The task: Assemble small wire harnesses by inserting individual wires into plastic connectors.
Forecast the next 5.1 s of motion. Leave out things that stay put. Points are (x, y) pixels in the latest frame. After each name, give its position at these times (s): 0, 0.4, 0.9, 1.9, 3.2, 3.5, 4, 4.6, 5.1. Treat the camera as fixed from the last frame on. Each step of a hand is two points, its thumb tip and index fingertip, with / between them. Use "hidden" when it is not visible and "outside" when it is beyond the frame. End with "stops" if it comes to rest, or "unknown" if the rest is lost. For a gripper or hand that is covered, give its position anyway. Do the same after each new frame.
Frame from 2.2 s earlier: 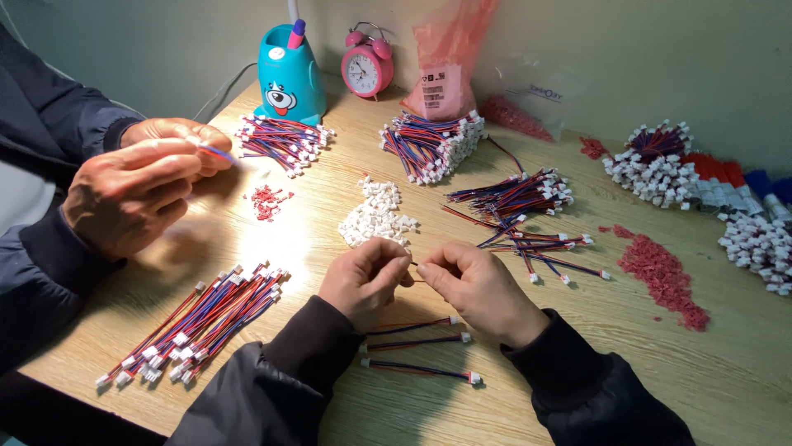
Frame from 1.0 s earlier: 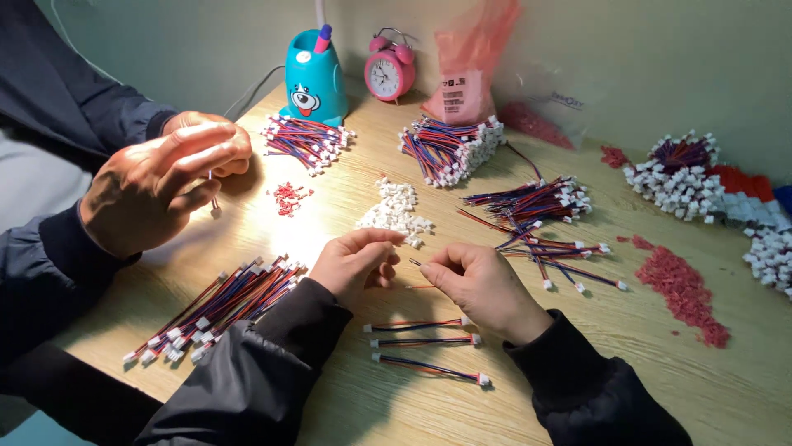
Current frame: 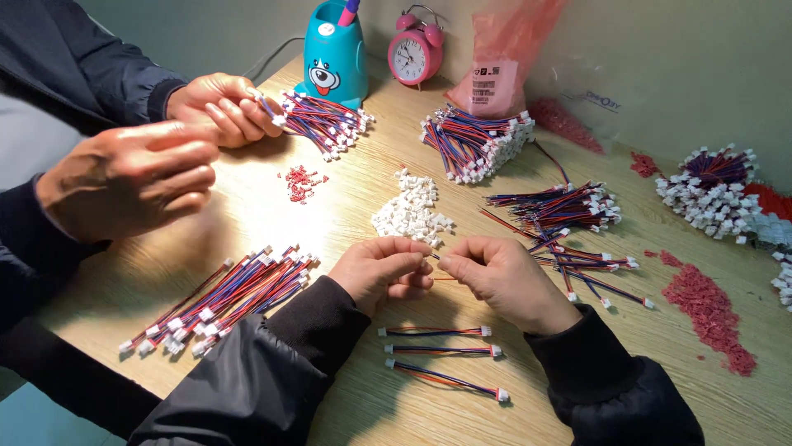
red, blue and black wire harness: (441, 265) (435, 266) (432, 264) (432, 269) (434, 262) (434, 261) (435, 263) (435, 301) (443, 320)
left hand: (423, 258)/(426, 251) (428, 259)/(427, 256) (426, 254)/(426, 258) (417, 255)/(422, 251) (415, 252)/(420, 249) (417, 253)/(422, 250) (423, 256)/(427, 252) (388, 295)/(394, 289) (452, 265)/(460, 266)
right hand: (446, 262)/(444, 266) (441, 261)/(442, 268) (439, 260)/(439, 264) (445, 266)/(445, 275) (432, 265)/(429, 272) (437, 263)/(441, 265) (435, 263)/(447, 268) (593, 258)/(589, 254) (584, 230)/(576, 226)

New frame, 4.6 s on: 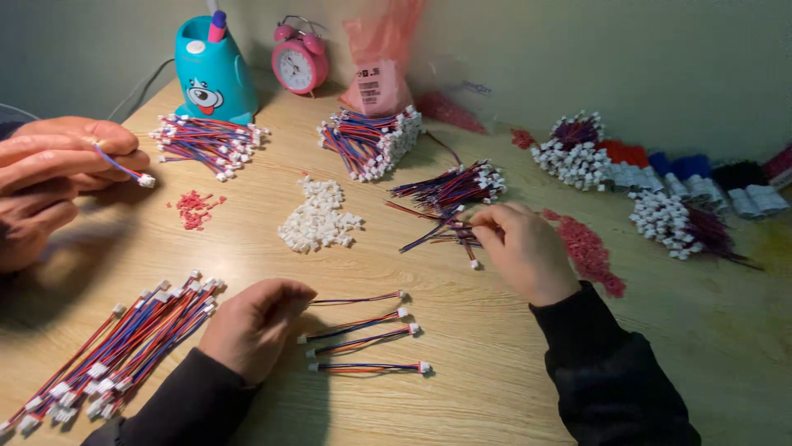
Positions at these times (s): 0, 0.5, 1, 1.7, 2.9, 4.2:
red, blue and black wire harness: (356, 300) (363, 316) stops
red, blue and black wire harness: hidden (450, 225) (447, 218) (358, 256) (355, 262) (352, 252)
left hand: (303, 305)/(309, 298) (357, 261)/(364, 260) (342, 256)/(349, 243) (354, 260)/(361, 254) (352, 261)/(352, 258) (347, 252)/(348, 251)
right hand: (479, 228)/(478, 225) (473, 204)/(469, 203) (463, 189)/(466, 178) (357, 267)/(348, 236) (365, 265)/(362, 274) (362, 255)/(361, 262)

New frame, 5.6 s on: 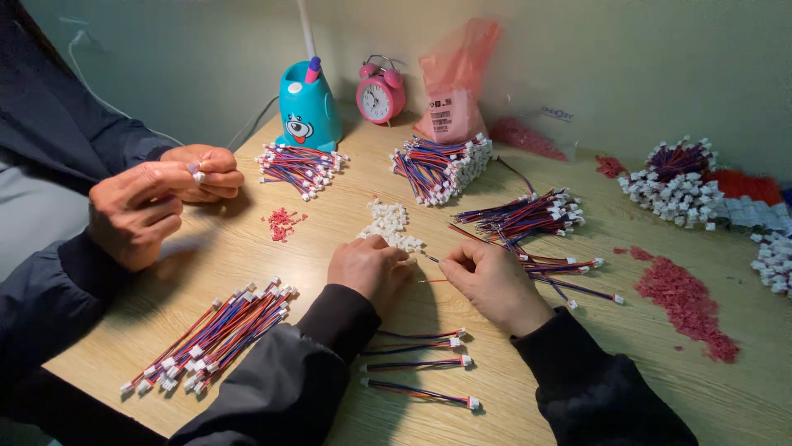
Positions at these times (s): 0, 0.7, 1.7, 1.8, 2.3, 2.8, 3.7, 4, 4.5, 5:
red, blue and black wire harness: (438, 268) (423, 283) (403, 279) (404, 280) (403, 281) (399, 284) (394, 281) (393, 286) (406, 273) (397, 268)
left hand: (405, 268)/(403, 257) (392, 275)/(390, 272) (388, 275)/(392, 265) (387, 274)/(392, 265) (387, 274)/(394, 267) (391, 279)/(397, 270) (391, 274)/(394, 267) (393, 278)/(394, 271) (381, 267)/(387, 262) (384, 267)/(389, 262)
right hand: (446, 266)/(444, 268) (427, 280)/(426, 280) (405, 277)/(409, 285) (406, 278)/(410, 285) (405, 278)/(409, 286) (400, 279)/(405, 289) (397, 280)/(400, 286) (392, 281)/(396, 285) (389, 273)/(389, 271) (394, 273)/(398, 277)

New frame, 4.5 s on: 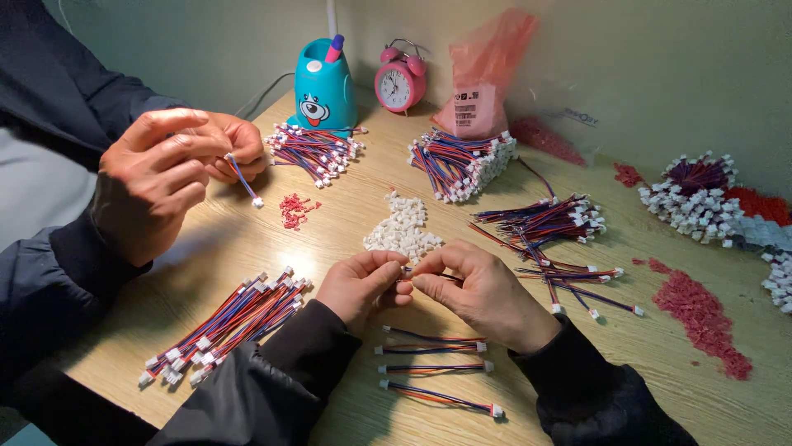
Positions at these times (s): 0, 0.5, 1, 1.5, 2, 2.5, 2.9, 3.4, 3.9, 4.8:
red, blue and black wire harness: (433, 276) (423, 270) (421, 270) (419, 274) (446, 303) (435, 339) stops
red, blue and black wire harness: hidden hidden hidden hidden hidden (555, 286) (591, 290) (506, 266) (453, 299) (431, 288)
small white plastic connector: (406, 270) (406, 269) (407, 268) (407, 272) (399, 312) (390, 356) stops
left hand: (400, 266)/(405, 261) (404, 266)/(408, 261) (404, 266)/(410, 262) (403, 268)/(408, 262) (404, 292)/(406, 278) (412, 301)/(410, 293) (402, 290)/(405, 279) (398, 272)/(403, 251) (463, 306)/(461, 306) (420, 289)/(424, 293)
right hand: (417, 275)/(416, 273) (420, 275)/(424, 279) (422, 271)/(426, 275) (414, 275)/(419, 281) (520, 287)/(523, 275) (553, 305)/(570, 310) (589, 268)/(595, 268) (539, 292)/(544, 270) (474, 314)/(473, 274) (435, 282)/(438, 292)

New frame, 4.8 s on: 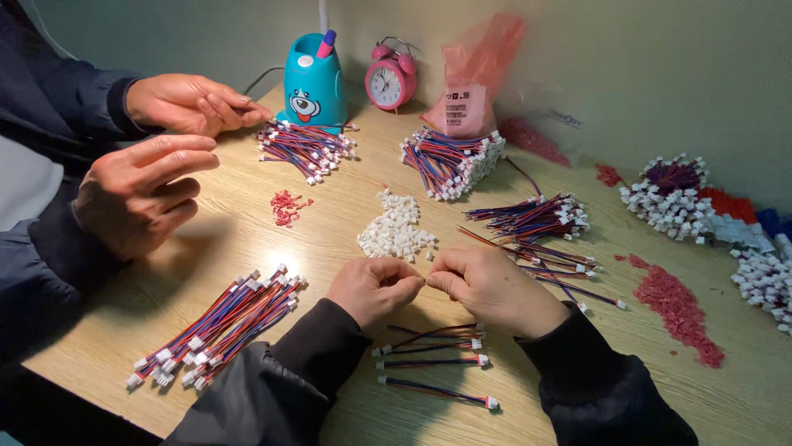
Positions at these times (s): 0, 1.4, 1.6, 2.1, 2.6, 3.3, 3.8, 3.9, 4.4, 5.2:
red, blue and black wire harness: (426, 281) (428, 272) (424, 270) (423, 267) (425, 267) (444, 268) (447, 269) (447, 270) (437, 283) (431, 277)
left hand: (414, 283)/(418, 287) (415, 274)/(412, 270) (411, 269)/(412, 271) (412, 264)/(408, 269) (410, 262)/(414, 258) (397, 259)/(399, 248) (401, 274)/(400, 277) (390, 271)/(400, 260) (405, 279)/(401, 275) (421, 274)/(417, 270)
right hand: (430, 275)/(433, 286) (445, 271)/(447, 281) (440, 269)/(441, 280) (435, 268)/(435, 273) (434, 265)/(427, 263) (449, 262)/(450, 267) (454, 261)/(453, 267) (450, 264)/(450, 268) (438, 276)/(439, 281) (437, 276)/(437, 279)

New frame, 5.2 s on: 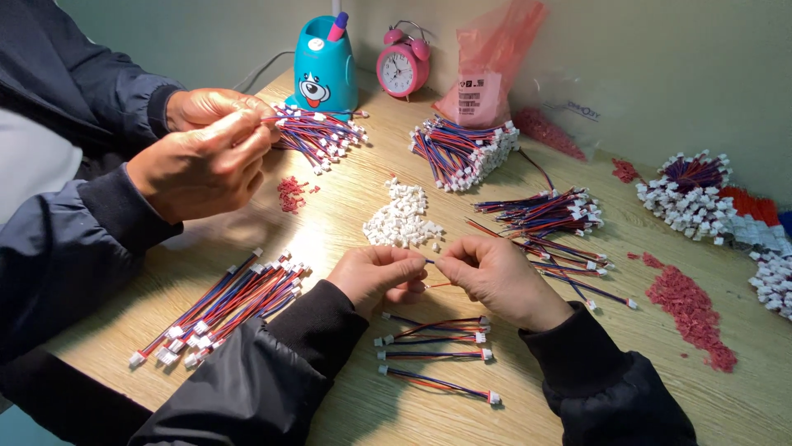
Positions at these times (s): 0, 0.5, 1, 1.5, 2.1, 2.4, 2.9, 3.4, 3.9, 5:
left hand: (427, 265)/(423, 261) (425, 260)/(422, 259) (421, 260)/(421, 256) (414, 251)/(418, 250) (420, 256)/(422, 254) (420, 260)/(422, 254) (413, 259)/(417, 249) (415, 259)/(417, 246) (422, 265)/(419, 248) (411, 255)/(413, 239)

